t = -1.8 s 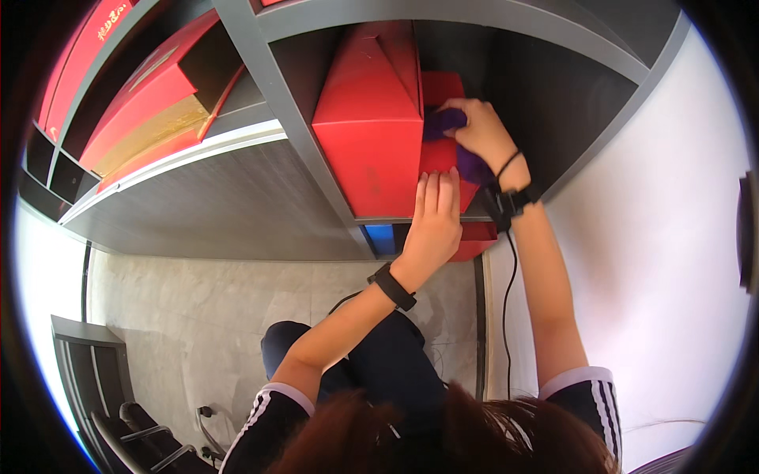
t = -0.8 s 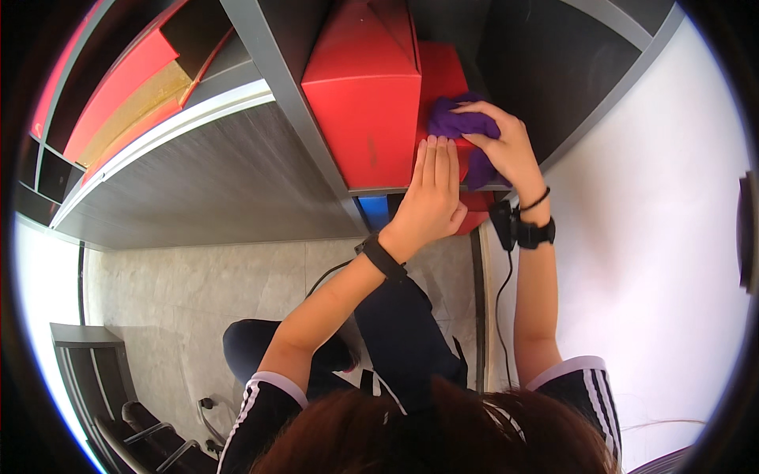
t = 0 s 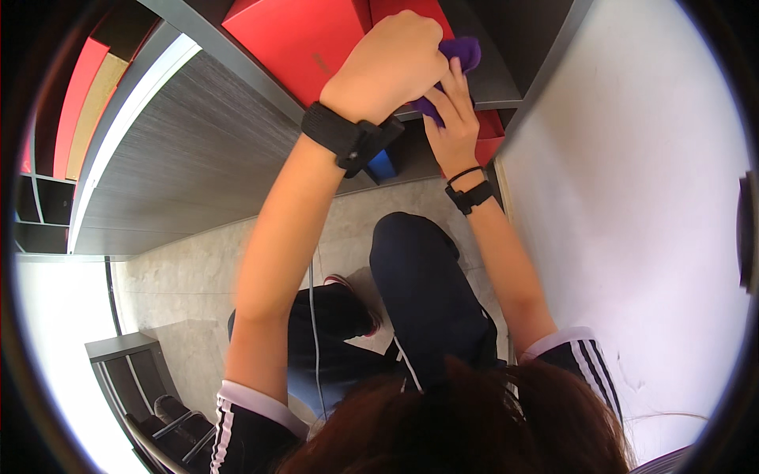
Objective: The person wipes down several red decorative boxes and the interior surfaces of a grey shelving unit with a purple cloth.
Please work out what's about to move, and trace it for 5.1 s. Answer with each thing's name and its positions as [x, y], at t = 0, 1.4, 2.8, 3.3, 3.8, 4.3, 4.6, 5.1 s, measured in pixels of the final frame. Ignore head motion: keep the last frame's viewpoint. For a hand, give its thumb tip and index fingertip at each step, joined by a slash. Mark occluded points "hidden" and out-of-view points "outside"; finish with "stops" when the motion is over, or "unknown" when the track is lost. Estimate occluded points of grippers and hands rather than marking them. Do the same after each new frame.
purple cloth: [453, 65] [461, 33] outside outside outside outside outside outside
left hand: [426, 57]/[433, 44] [428, 70]/[433, 56] [330, 50]/outside [323, 46]/outside [327, 41]/outside [325, 24]/outside [323, 30]/outside [319, 30]/outside
right hand: [436, 109]/[420, 79] [455, 21]/[460, 19] outside outside outside outside outside outside

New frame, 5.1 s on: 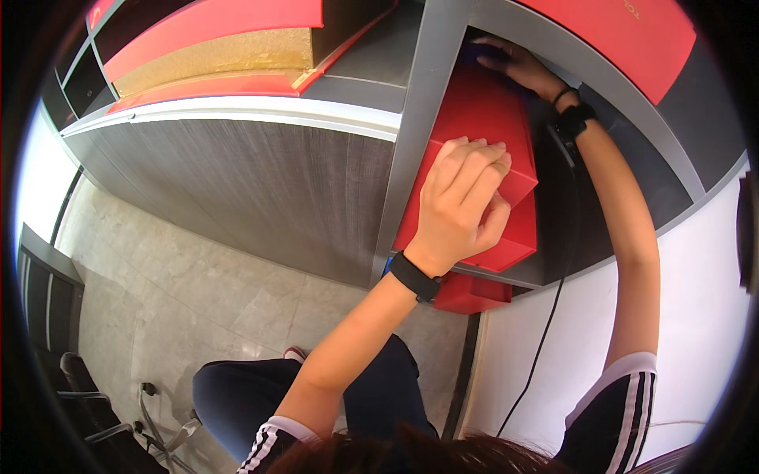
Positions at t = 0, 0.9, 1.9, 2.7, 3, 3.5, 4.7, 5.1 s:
purple cloth: [484, 55] [490, 45] [488, 65] [523, 135] [542, 160] [555, 172] [490, 86] [490, 123]
left hand: [485, 189]/[506, 164] [483, 196]/[509, 167] [472, 179]/[493, 155] [471, 182]/[500, 154] [472, 179]/[500, 155] [476, 183]/[505, 156] [483, 206]/[514, 158] [495, 255]/[514, 237]
right hand: [479, 58]/[472, 41] [483, 45]/[483, 23] [484, 66]/[489, 51] [535, 131]/[527, 115] [564, 155]/[553, 137] [584, 163]/[576, 140] [484, 90]/[464, 62] [497, 129]/[476, 95]

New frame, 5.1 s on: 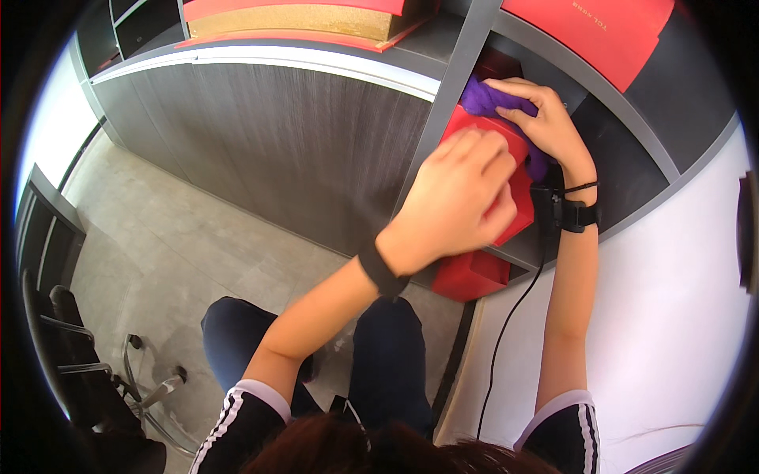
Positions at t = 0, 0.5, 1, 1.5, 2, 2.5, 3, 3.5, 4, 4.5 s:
purple cloth: [496, 104] [493, 99] [492, 100] [492, 100] [491, 100] [488, 93] [442, 222] [490, 104] [534, 89] [516, 93]
left hand: [495, 190]/[509, 174] [548, 388]/[514, 410] [542, 428]/[552, 407] [551, 415]/[526, 430] outside outside [452, 228]/[437, 231] [440, 178]/[450, 151] [461, 180]/[489, 123] [454, 174]/[482, 113]
right hand: [501, 110]/[487, 82] [497, 106]/[484, 79] [497, 105]/[484, 78] [500, 107]/[486, 80] [497, 108]/[485, 83] [509, 102]/[494, 80] [466, 208]/[437, 189] [498, 113]/[492, 89] [531, 68]/[542, 54] [515, 93]/[506, 77]

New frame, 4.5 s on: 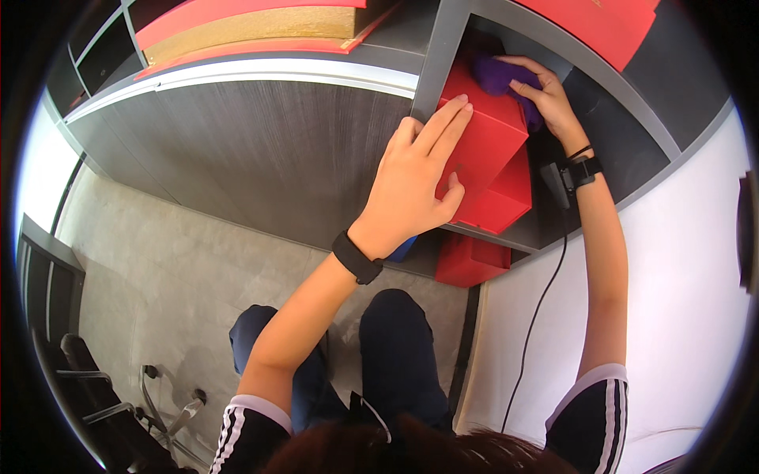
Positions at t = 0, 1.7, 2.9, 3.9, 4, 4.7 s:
purple cloth: [505, 81] [489, 40] [500, 53] [504, 193] [501, 192] [498, 195]
left hand: [448, 179]/[473, 113] [443, 166]/[472, 116] [446, 167]/[472, 115] [489, 442]/[501, 416] [489, 446]/[500, 422] [568, 408]/[536, 417]
right hand: [504, 81]/[493, 64] [484, 32]/[467, 18] [503, 59]/[495, 41] [510, 188]/[521, 166] stops

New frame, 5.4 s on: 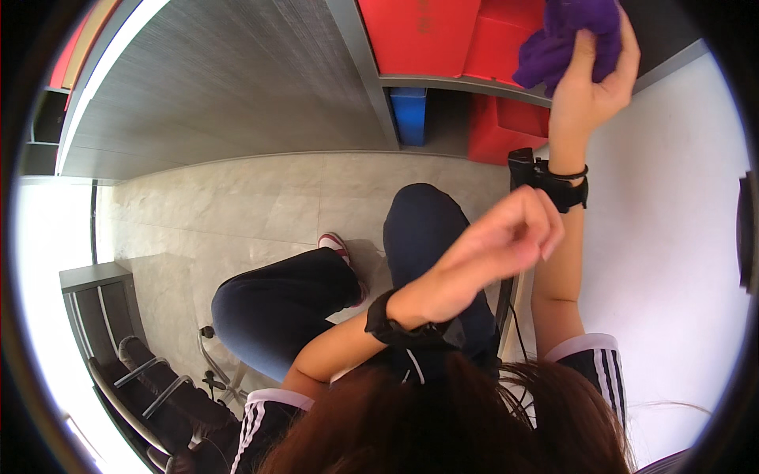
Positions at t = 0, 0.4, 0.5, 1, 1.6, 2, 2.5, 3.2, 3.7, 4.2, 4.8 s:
purple cloth: [567, 38] [484, 90] [498, 110] [544, 91] [554, 83] [557, 88] [564, 95] [577, 89] hidden [102, 56] [87, 98]
left hand: [533, 250]/[527, 248] [478, 181]/[478, 192] [476, 179]/[476, 187] [534, 188]/[544, 174] unknown
right hand: [586, 29]/[611, 6] [494, 119]/[470, 92] [514, 136]/[497, 102] [554, 104]/[551, 75] [558, 73]/[550, 48] [564, 71]/[555, 44] [567, 72]/[563, 47] [586, 89]/[598, 65] unknown

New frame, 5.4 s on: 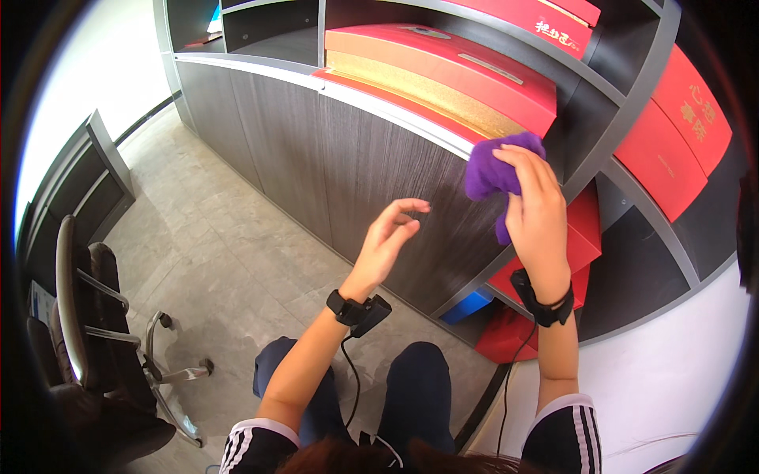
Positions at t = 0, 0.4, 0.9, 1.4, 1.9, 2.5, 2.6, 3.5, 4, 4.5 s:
purple cloth: [498, 172] [533, 136] [422, 62] [371, 54] [481, 93] [427, 83] [404, 75] [378, 72] [518, 142] [525, 166]
left hand: [413, 224]/[427, 207] [454, 231]/[473, 210] [434, 208]/[449, 195] [408, 201]/[425, 191] [462, 187]/[457, 140] [422, 128]/[412, 109] [390, 115]/[382, 96] [368, 116]/[372, 104] [497, 237]/[507, 237] [503, 246]/[512, 239]
right hand: [520, 187]/[506, 156] [549, 161]/[546, 119] [405, 46]/[411, 41] [357, 48]/[361, 29] [488, 74]/[504, 65] [427, 57]/[440, 44] [398, 49]/[411, 36] [368, 51]/[367, 36] [534, 176]/[533, 131] [529, 183]/[542, 156]

